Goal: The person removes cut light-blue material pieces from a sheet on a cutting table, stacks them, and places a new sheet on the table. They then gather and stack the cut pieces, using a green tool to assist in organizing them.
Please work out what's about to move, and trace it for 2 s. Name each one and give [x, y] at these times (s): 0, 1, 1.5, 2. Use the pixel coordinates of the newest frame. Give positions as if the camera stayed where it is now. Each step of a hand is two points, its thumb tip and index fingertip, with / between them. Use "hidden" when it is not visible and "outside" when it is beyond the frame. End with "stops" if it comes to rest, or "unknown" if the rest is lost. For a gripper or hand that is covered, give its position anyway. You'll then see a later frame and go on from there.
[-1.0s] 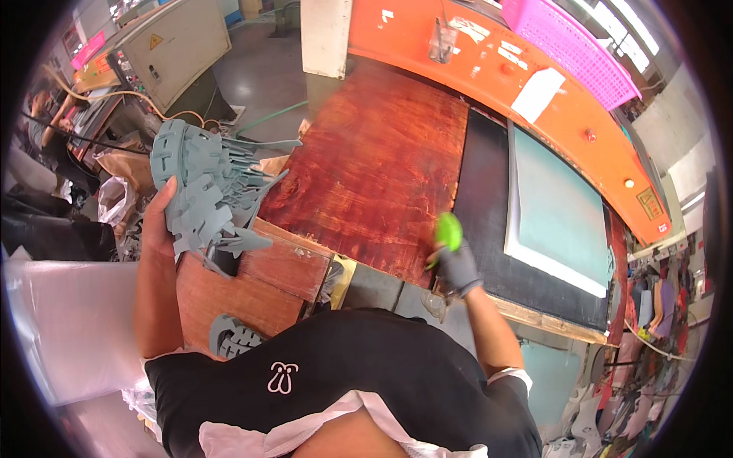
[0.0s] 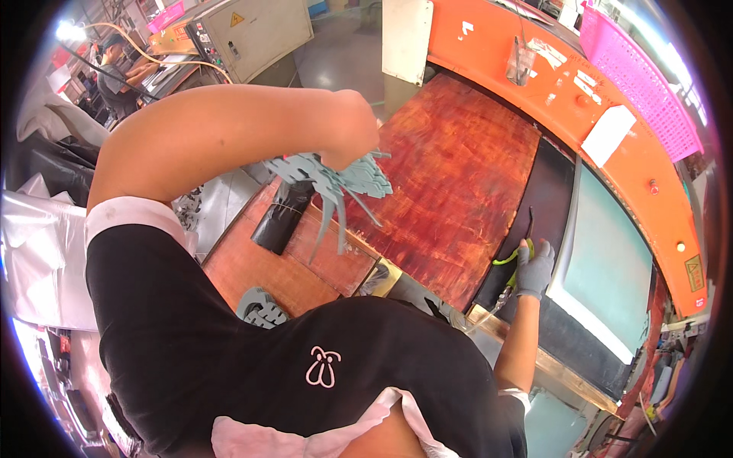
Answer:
stack of light-blue cut pieces: [330, 175] [236, 187] [210, 292] [318, 222]
green hand tool: [523, 251] [319, 244] [300, 203] hidden
left hand: [327, 150]/[340, 145] [199, 199]/[219, 165] [179, 296]/[191, 269] [297, 217]/[322, 189]
right hand: [524, 240]/[541, 238] [333, 261]/[329, 252] [318, 232]/[329, 214] [371, 205]/[381, 145]

